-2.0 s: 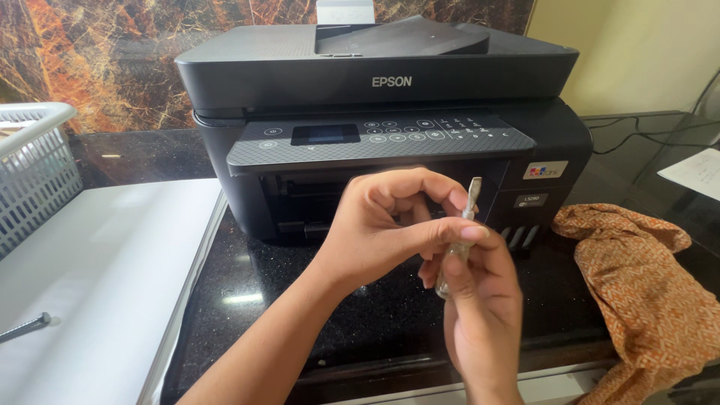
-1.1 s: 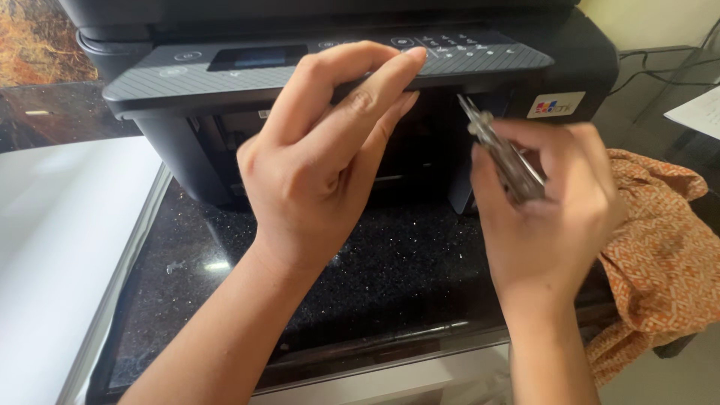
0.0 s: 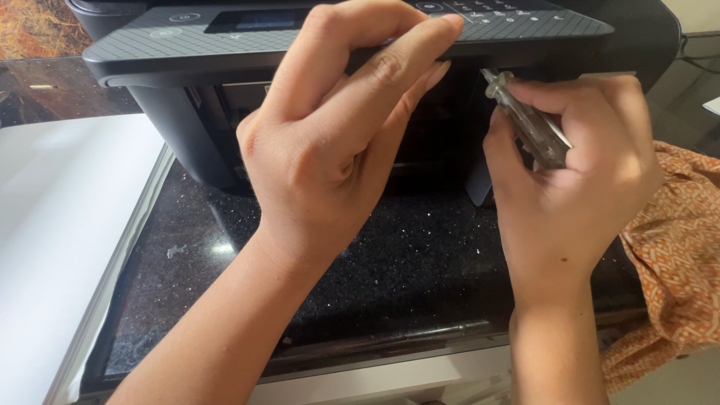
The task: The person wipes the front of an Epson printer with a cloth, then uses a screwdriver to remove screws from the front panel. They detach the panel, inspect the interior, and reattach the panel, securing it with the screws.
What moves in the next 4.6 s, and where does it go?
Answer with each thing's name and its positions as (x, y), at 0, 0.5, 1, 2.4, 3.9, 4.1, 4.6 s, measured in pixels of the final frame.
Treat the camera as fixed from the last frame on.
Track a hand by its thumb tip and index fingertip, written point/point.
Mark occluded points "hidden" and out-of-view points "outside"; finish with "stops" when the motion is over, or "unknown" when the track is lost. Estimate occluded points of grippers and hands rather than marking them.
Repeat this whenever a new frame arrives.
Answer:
clear-handled flathead screwdriver: (524, 117) (517, 118) (508, 119) (517, 124) (504, 117) stops
left hand: (409, 97)/(437, 41) (406, 98)/(434, 41) (401, 100)/(428, 46) (390, 110)/(416, 50) (388, 106)/(407, 50) stops
right hand: (514, 136)/(517, 111) (507, 139)/(503, 115) (501, 143)/(490, 116) (510, 143)/(514, 126) (494, 128)/(503, 118) (491, 120)/(502, 116) (489, 108)/(498, 114)

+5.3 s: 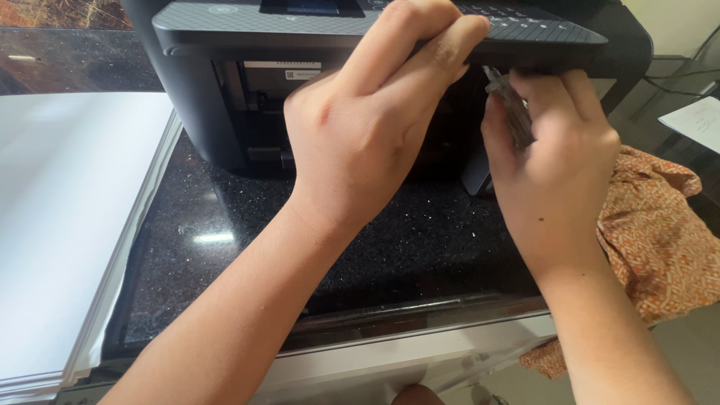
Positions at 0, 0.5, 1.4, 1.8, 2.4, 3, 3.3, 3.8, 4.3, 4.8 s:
clear-handled flathead screwdriver: (510, 106) (519, 106) (517, 100) (444, 200) (178, 250) (171, 238) (243, 210) (412, 216) (413, 217) (425, 224)
silver metal screw: hidden hidden hidden outside outside outside outside (409, 206) (430, 196) (506, 192)
left hand: (438, 70)/(467, 30) (435, 73)/(463, 34) (439, 63)/(470, 7) (420, 88)/(453, 25) outside outside (34, 251)/(24, 245) (415, 192)/(412, 176) (415, 190)/(417, 176) (493, 187)/(476, 183)
right hand: (498, 104)/(513, 90) (504, 98)/(512, 99) (499, 91)/(515, 91) (423, 203)/(432, 183) (43, 310)/(64, 257) (58, 302)/(81, 261) (180, 259)/(193, 226) (411, 234)/(415, 217) (404, 228)/(420, 190) (489, 193)/(493, 179)

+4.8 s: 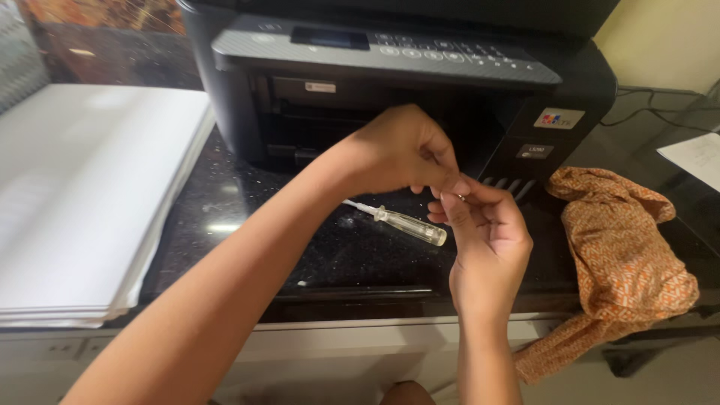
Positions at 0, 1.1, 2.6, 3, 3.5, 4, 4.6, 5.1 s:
silver metal screw: (460, 194) (440, 156) (449, 175) (449, 177) (445, 169) (435, 172) stops
left hand: (456, 191)/(442, 187) (435, 137)/(433, 132) (447, 153)/(444, 151) (445, 157)/(444, 155) (444, 149)/(444, 147) (426, 116)/(419, 99) (429, 112)/(425, 100) (405, 119)/(399, 111)
right hand: (450, 195)/(456, 183) (447, 163)/(451, 155) (449, 182)/(450, 170) (445, 186)/(445, 176) (445, 179)/(444, 176) (438, 181)/(442, 179) (433, 182)/(438, 180) (440, 183)/(438, 177)

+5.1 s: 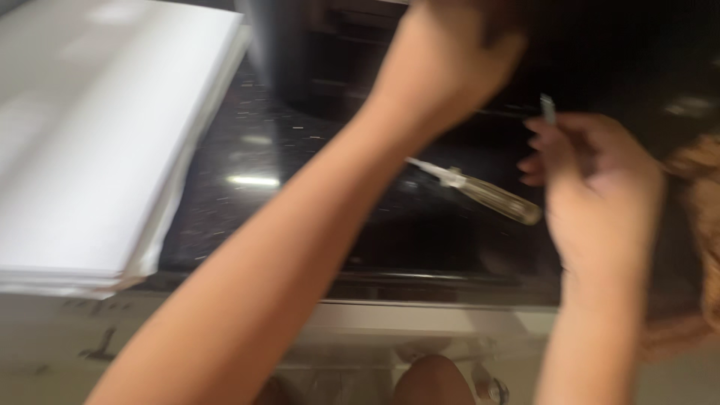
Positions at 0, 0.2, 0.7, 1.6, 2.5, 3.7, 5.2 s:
silver metal screw: (549, 111) (543, 111) (559, 99) (567, 99) (559, 105) (574, 103) (588, 30)
left hand: (511, 35)/(502, 24) (510, 45)/(511, 35) (529, 85)/(592, 26) (544, 85)/outside (525, 100)/(569, 25) (415, 47)/(392, 1) (388, 55)/outside
right hand: (549, 131)/(544, 123) (555, 129)/(547, 125) (587, 123)/(574, 125) (573, 129)/(566, 128) (579, 129)/(568, 127) (574, 124)/(564, 123) (582, 55)/(565, 61)

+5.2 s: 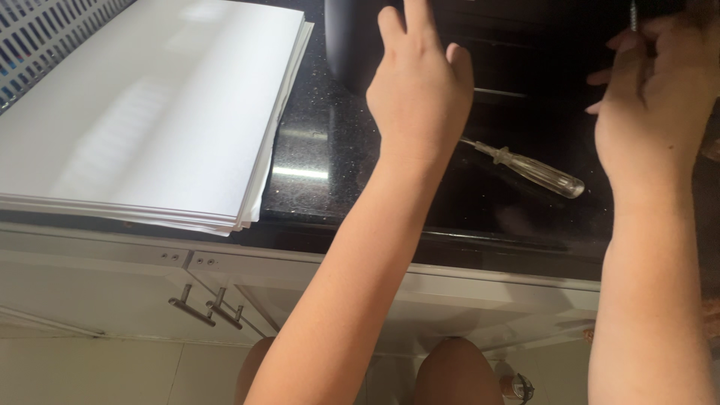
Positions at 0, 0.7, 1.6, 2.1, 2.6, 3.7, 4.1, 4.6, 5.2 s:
clear-handled flathead screwdriver: (525, 168) (525, 168) (525, 168) (525, 168) (518, 159) (408, 27) (404, 20) (398, 14) (374, 17)
silver metal screw: (633, 18) (530, 117) (506, 142) (517, 140) (517, 140) hidden hidden hidden hidden
left hand: (451, 48)/outside (451, 50)/outside (460, 54)/outside outside outside outside outside outside outside
right hand: (635, 41)/(617, 47) (568, 129)/(566, 119) (566, 143)/(564, 134) (553, 128)/(555, 119) (506, 174)/(523, 152) outside/(378, 7) outside outside outside

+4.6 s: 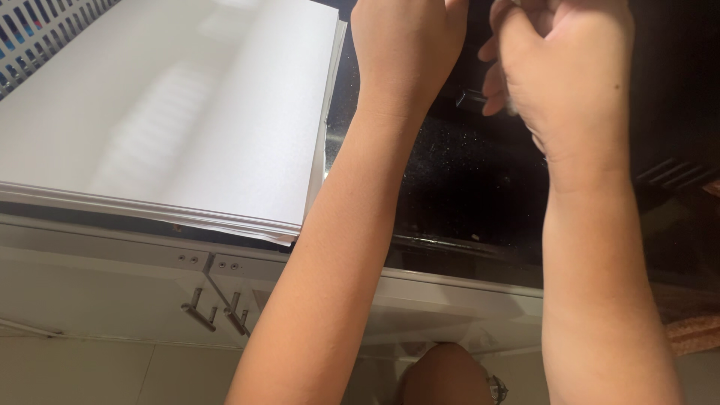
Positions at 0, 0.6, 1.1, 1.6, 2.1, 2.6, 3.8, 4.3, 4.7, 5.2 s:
clear-handled flathead screwdriver: (505, 39) (485, 39) (501, 49) (506, 47) (510, 35) (507, 38) (524, 27) (519, 68) (534, 30) (526, 22)
left hand: outside outside outside/(442, 1) outside/(440, 0) outside outside outside outside outside outside
right hand: outside/(489, 21) outside/(464, 10) (508, 2)/(483, 11) (515, 7)/(488, 18) outside/(493, 1) outside/(491, 2) outside (515, 39)/(494, 42) (530, 30)/(531, 11) (503, 8)/outside

